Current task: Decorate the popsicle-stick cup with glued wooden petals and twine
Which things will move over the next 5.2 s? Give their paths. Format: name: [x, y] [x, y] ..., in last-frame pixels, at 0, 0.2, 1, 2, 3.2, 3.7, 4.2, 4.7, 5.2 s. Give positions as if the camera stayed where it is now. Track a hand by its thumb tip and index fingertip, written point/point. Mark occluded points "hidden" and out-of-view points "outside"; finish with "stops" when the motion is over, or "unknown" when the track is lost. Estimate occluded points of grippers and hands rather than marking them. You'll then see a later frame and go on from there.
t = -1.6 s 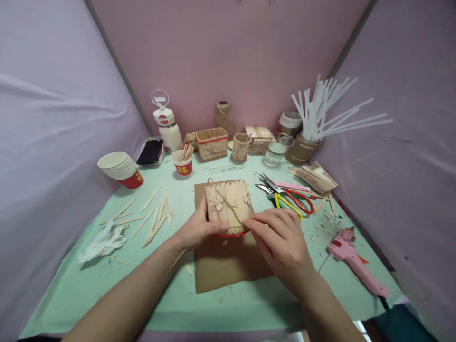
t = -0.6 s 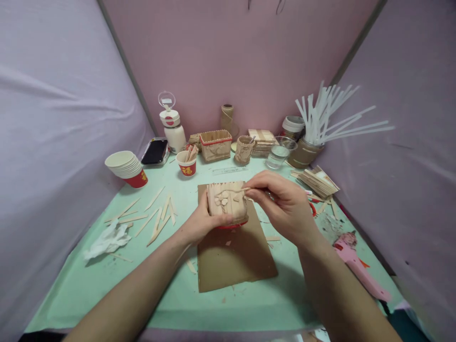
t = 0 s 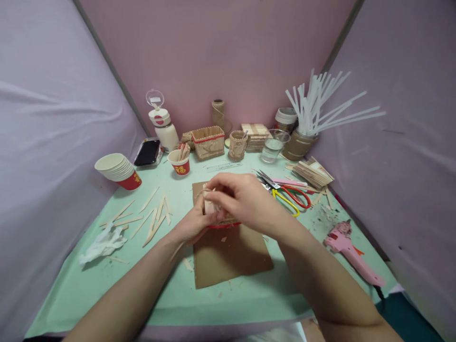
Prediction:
piece of jute twine: [207, 192] [209, 207] [219, 207] [222, 210] [222, 214] [223, 214] [222, 216] [222, 213] [222, 202]
right hand: [206, 198]/[204, 202] [221, 187]/[211, 188] [241, 204]/[239, 209] [246, 212]/[237, 213] [243, 214]/[238, 214] [242, 215]/[239, 219] [241, 220]/[235, 220] [247, 215]/[235, 216] [268, 209]/[264, 200]

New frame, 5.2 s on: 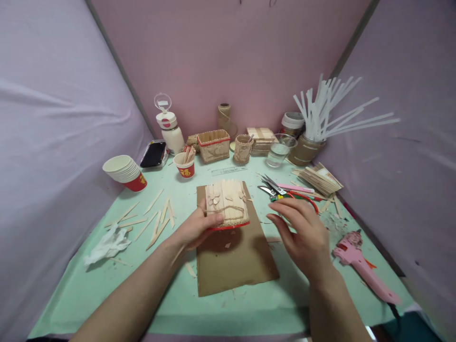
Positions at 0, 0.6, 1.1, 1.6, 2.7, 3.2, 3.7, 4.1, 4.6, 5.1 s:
piece of jute twine: [228, 207] [230, 209] [231, 212] [234, 217] [231, 221] [230, 229] stops
pink hot glue gun: [358, 263] [363, 266] [363, 265] [369, 275] [376, 256] [309, 281] [305, 279] [300, 277] [301, 277] [304, 275]
left hand: [226, 217]/[226, 195] [229, 221]/[222, 187] [229, 226]/[223, 189] [235, 229]/[224, 190] [237, 231]/[214, 183] [240, 237]/[213, 183] [240, 241]/[215, 184] stops
right hand: [275, 216]/[271, 207] [350, 263]/[357, 255] [352, 259]/[365, 251] [261, 221]/[255, 214] [367, 267]/[357, 250] [283, 284]/[267, 262] unknown

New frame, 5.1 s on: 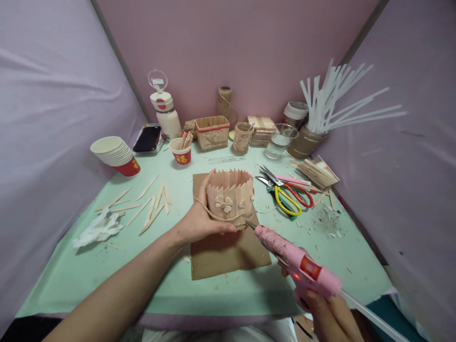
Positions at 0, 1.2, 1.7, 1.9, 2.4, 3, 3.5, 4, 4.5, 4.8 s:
piece of jute twine: [227, 219] [228, 220] [229, 217] [229, 205] [227, 197] [231, 205] stops
pink hot glue gun: [296, 261] hidden [297, 256] [315, 269] [358, 254] [348, 255] stops
left hand: [237, 228]/[211, 171] [238, 230]/[211, 169] [237, 226]/[218, 174] [233, 217]/[220, 177] [224, 209]/[227, 183] [231, 218]/[226, 181] [230, 216]/[226, 187] [231, 217]/[225, 187] [231, 218]/[226, 187] [227, 211]/[228, 186]

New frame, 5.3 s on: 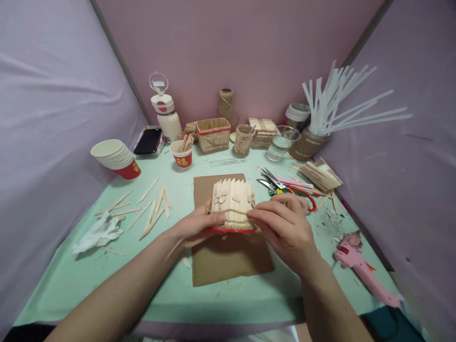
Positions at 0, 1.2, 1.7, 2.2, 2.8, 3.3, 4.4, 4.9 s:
piece of jute twine: [232, 211] [231, 215] [231, 213] [230, 213] [230, 211] [226, 214] [227, 214] [200, 205]
left hand: [229, 218]/[239, 201] [227, 220]/[236, 203] [228, 219]/[236, 198] [228, 219]/[236, 201] [227, 215]/[234, 201] [228, 218]/[228, 196] [233, 218]/[228, 195] unknown
right hand: [255, 215]/[249, 214] [252, 219]/[252, 225] [255, 219]/[251, 217] [254, 220]/[250, 225] [258, 215]/[253, 216] [245, 221]/[246, 224] [244, 218]/[246, 226] [217, 206]/[218, 216]

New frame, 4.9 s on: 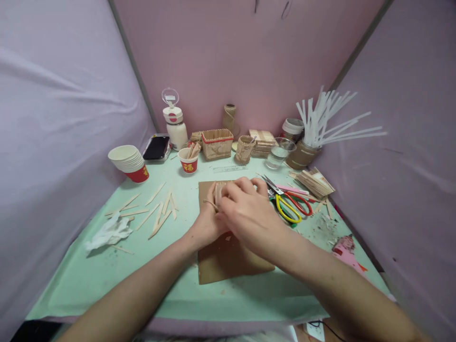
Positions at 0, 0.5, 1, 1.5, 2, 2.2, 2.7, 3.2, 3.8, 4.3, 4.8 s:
piece of jute twine: [212, 203] [229, 202] [244, 200] [244, 199] [241, 200] [240, 204] [239, 205] [238, 204] [236, 204] [236, 207] [236, 203]

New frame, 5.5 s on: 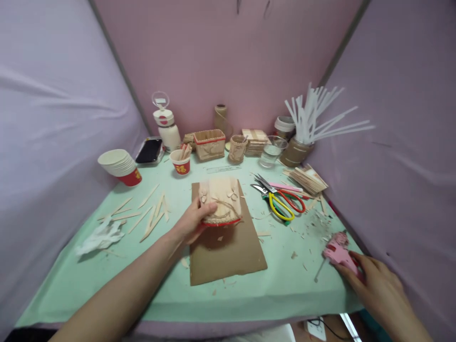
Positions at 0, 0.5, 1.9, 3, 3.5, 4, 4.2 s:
piece of jute twine: [227, 204] [228, 208] [226, 213] [227, 213] [228, 215] stops
pink hot glue gun: [352, 255] [356, 252] [277, 247] [273, 249] [268, 255] [330, 257] [346, 258]
left hand: [219, 204]/[221, 194] [222, 211]/[216, 188] [225, 221]/[219, 190] [226, 221]/[220, 191] [228, 220]/[217, 189] [225, 214]/[216, 190] [225, 214]/[216, 190]

